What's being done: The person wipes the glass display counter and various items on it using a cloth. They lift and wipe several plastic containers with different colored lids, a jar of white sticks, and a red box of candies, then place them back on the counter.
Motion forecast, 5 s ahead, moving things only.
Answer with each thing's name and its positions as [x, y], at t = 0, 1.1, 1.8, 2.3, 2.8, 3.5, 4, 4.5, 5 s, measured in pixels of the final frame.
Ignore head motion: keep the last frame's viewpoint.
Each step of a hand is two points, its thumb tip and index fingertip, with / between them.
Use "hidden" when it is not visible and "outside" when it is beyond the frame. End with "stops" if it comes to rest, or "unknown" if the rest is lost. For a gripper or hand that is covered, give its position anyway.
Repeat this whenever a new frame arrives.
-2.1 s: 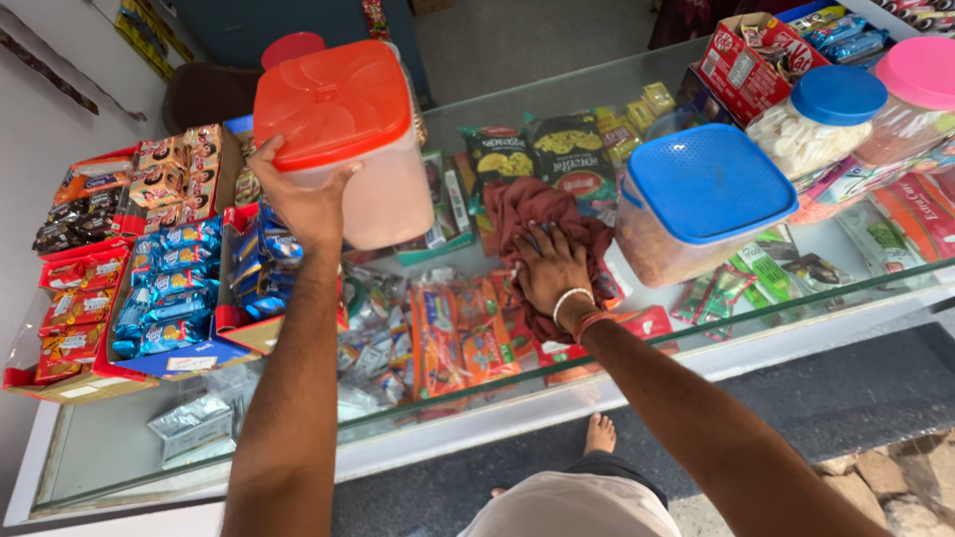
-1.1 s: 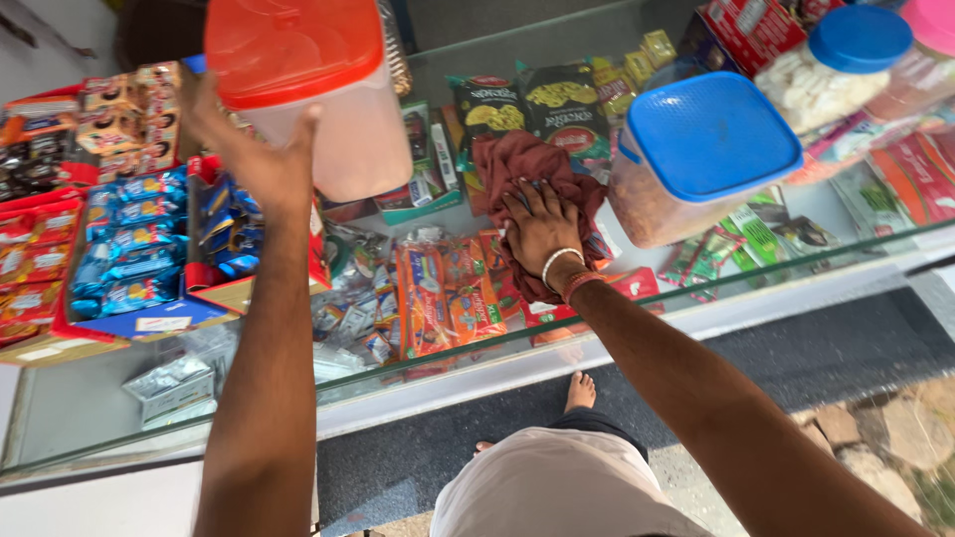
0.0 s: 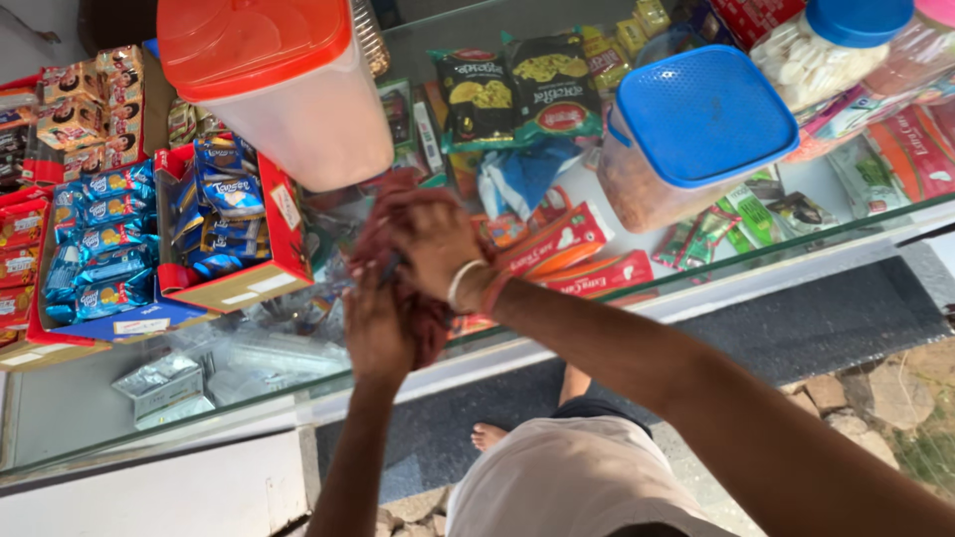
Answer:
maroon wiping cloth: [409, 261] [573, 232] [805, 112] [744, 124] [707, 126] [594, 162] [631, 110] [648, 137] [735, 106]
square plastic container with blue lid: [694, 136] [694, 136] [651, 130] [632, 129] [572, 153] [566, 135] [562, 167] [556, 155] [572, 157]
left hand: [405, 296]/[387, 267] [548, 221]/[556, 187] [706, 199]/[639, 78] [682, 203]/[602, 80] [577, 235]/[486, 116] [568, 222]/[492, 107] [566, 219]/[495, 104] [573, 224]/[490, 106] [575, 226]/[493, 110]
right hand: [403, 270]/[389, 227] [552, 248]/[584, 175] [811, 113]/[789, 69] [729, 118]/[752, 82] [710, 104]/[707, 58] [551, 202]/[532, 179] [518, 118]/[502, 96] [528, 163]/[515, 141] [602, 94]/[637, 84]

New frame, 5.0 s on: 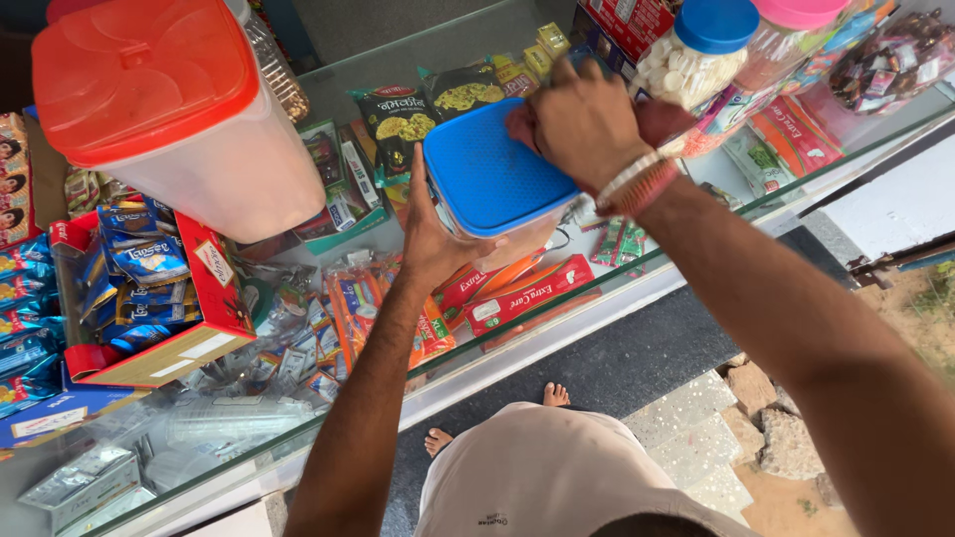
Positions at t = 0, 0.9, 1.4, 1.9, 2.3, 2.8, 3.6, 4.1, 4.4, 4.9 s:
maroon wiping cloth: [627, 122] [661, 190] [573, 121] [513, 105] [570, 109] [648, 197] [676, 214] [670, 221] [672, 126] [542, 58]
left hand: [507, 245]/[413, 145] [510, 240]/[418, 147] [510, 245]/[418, 149] [498, 248]/[419, 151] [499, 246]/[412, 152] [510, 241]/[417, 153] [538, 240]/[417, 155] [529, 233]/[420, 153] [527, 227]/[416, 154] [522, 227]/[405, 158]
right hand: [511, 122]/[541, 110] [567, 166]/[580, 152] [476, 140]/[467, 116] [408, 147]/[421, 134] [486, 98]/[509, 116] [565, 150]/[584, 170] [580, 173]/[589, 130] [559, 192]/[555, 177] [558, 122]/[568, 115] [448, 87]/[441, 75]

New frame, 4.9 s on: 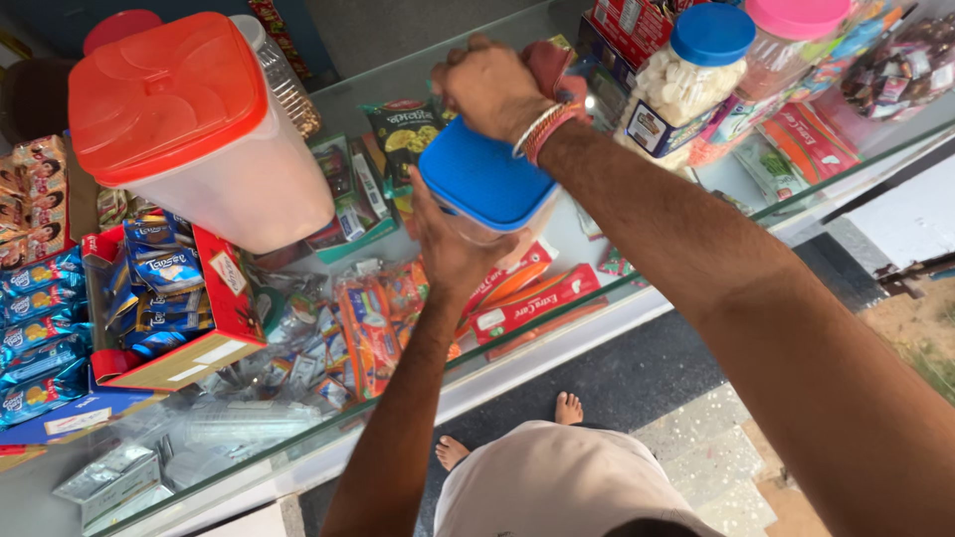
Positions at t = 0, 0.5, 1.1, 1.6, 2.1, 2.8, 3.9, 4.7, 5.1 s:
maroon wiping cloth: [540, 72] [583, 159] [533, 66] [601, 190] [625, 255] [557, 252] [580, 248] [611, 262] [620, 287]
square plastic container with blue lid: [489, 182] [482, 158] [494, 186] [496, 179] [503, 175] [505, 174] [494, 186] stops
left hand: [521, 237]/[406, 170] [508, 239]/[403, 171] [514, 243]/[412, 170] [520, 243]/[414, 172] [510, 231]/[421, 170] [500, 199]/[416, 157] [460, 152]/[451, 139] stops
right hand: [450, 102]/[443, 91] [505, 246]/[477, 235] [455, 129]/[446, 125] [554, 131]/[548, 124] [508, 248]/[500, 226] [568, 212]/[578, 181] [581, 186]/[581, 177] [574, 236]/[576, 217] [546, 251]/[549, 235]

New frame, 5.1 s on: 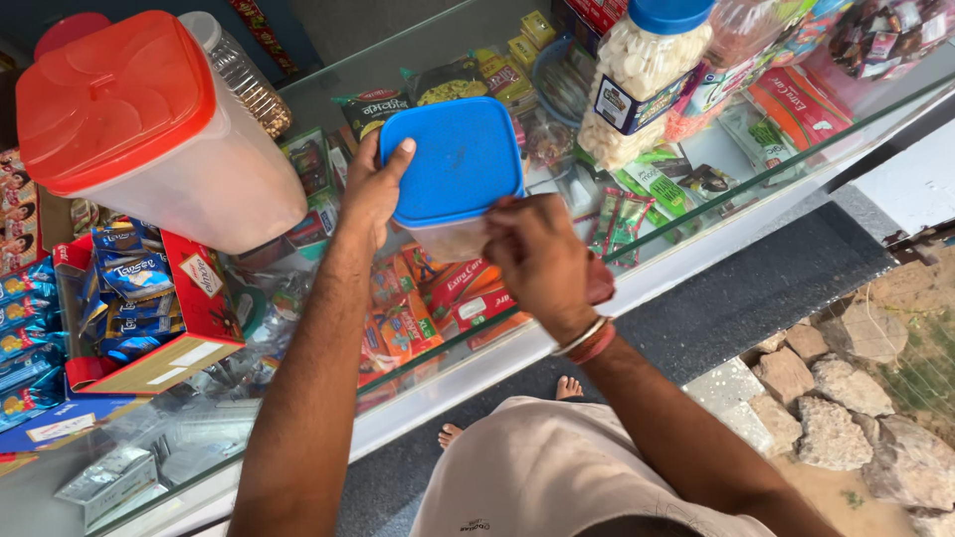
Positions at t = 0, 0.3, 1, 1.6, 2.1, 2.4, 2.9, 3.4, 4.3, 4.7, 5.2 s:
maroon wiping cloth: [575, 268] [556, 241] [546, 223] [537, 237] [502, 272] [527, 269] [547, 261] [544, 212] [535, 211] [536, 247] [502, 198]
square plastic container with blue lid: [452, 175] [468, 194] [476, 179] [467, 184] [460, 185] [466, 191] [463, 205] [452, 206] [448, 218] [426, 211] [418, 214]
left hand: [410, 140]/[402, 130] [437, 145]/[440, 127] [437, 120]/[422, 112] [449, 120]/[434, 97] [453, 113]/[439, 98] [459, 119]/[453, 102] [485, 137]/[478, 118] [478, 139]/[464, 126] [487, 157]/[471, 133] [478, 150]/[410, 112] [456, 152]/[445, 107]
right hand: [500, 235]/[499, 220] [559, 183]/[561, 167] [561, 155]/[567, 151] [552, 163]/[557, 161] [489, 243]/[490, 225] [511, 238]/[517, 222] [550, 201]/[552, 190] [521, 143]/[512, 129] [516, 136]/[511, 129] [518, 195]/[518, 190] [484, 117]/[480, 110]

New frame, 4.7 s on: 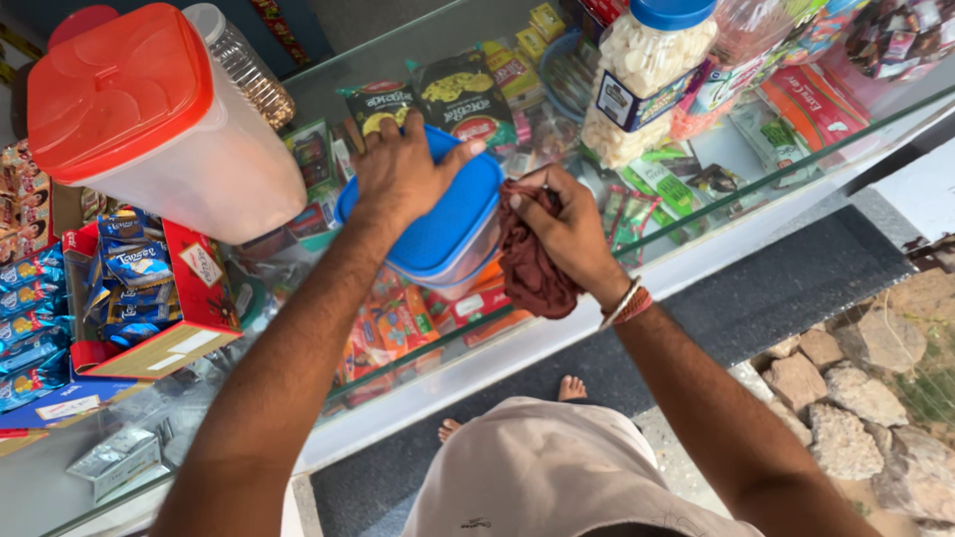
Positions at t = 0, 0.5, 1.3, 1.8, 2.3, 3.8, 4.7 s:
maroon wiping cloth: [534, 251] [501, 200] [523, 248] [503, 256] [473, 166] [503, 198] [514, 215]
square plastic container with blue lid: [425, 212] [416, 216] [407, 214] [415, 212] [410, 206] [427, 191] [414, 215]
left hand: [477, 151]/[410, 113] [454, 154]/[445, 108] [461, 230]/[424, 172] [481, 267]/[454, 177] [488, 252]/[456, 174] [447, 254]/[424, 191] [417, 263]/[352, 215]
right hand: [516, 198]/[516, 193] [484, 118]/[479, 110] [531, 199]/[537, 187] [491, 205]/[489, 184] [478, 118]/[472, 106] [483, 128]/[469, 135] [480, 145]/[463, 142]

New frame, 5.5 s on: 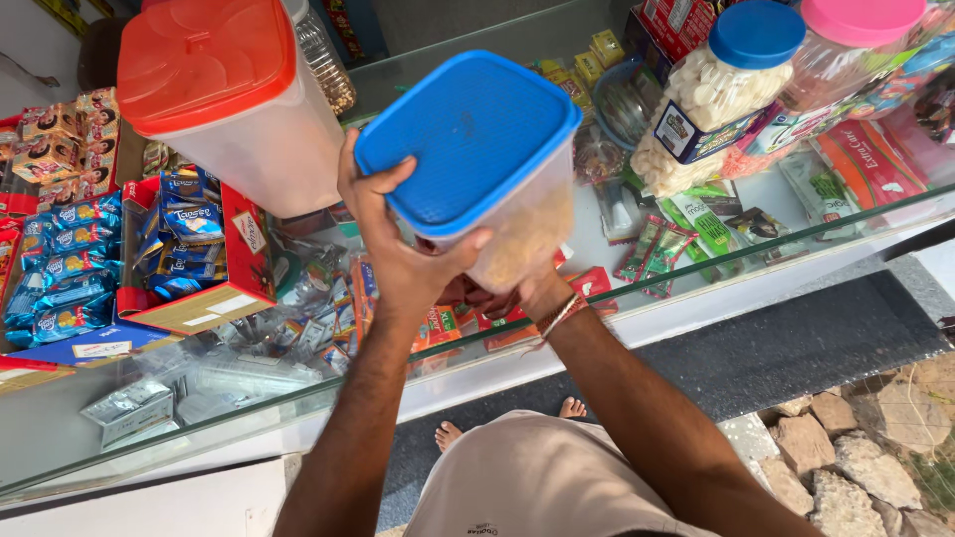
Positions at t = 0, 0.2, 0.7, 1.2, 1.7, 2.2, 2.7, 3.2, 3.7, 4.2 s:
maroon wiping cloth: [485, 295] [520, 272] [494, 265] [422, 289] [437, 237] [388, 247] [479, 197] [446, 153] [501, 91] [414, 120]
square plastic container with blue lid: [475, 167] [450, 161] [398, 151] [168, 163] [84, 194] [75, 176] [240, 216] [319, 223] [358, 201] [376, 167]
left hand: [485, 228]/[401, 166] [460, 213]/[381, 156] [439, 206]/[348, 160] [253, 194]/[104, 176] [165, 228]/[6, 218] [153, 236]/[8, 213] [287, 288]/[180, 229] [357, 286]/[275, 234] [388, 265]/[316, 202] [441, 217]/[386, 127]
right hand: [510, 196]/[473, 192] [571, 189]/[529, 182] [528, 204]/[489, 204] [405, 327]/[375, 295] [388, 240]/[373, 219] [323, 274]/[308, 247] [429, 211]/[423, 175] [413, 181]/[402, 148] [474, 97]/[476, 74] [402, 148]/[381, 128]

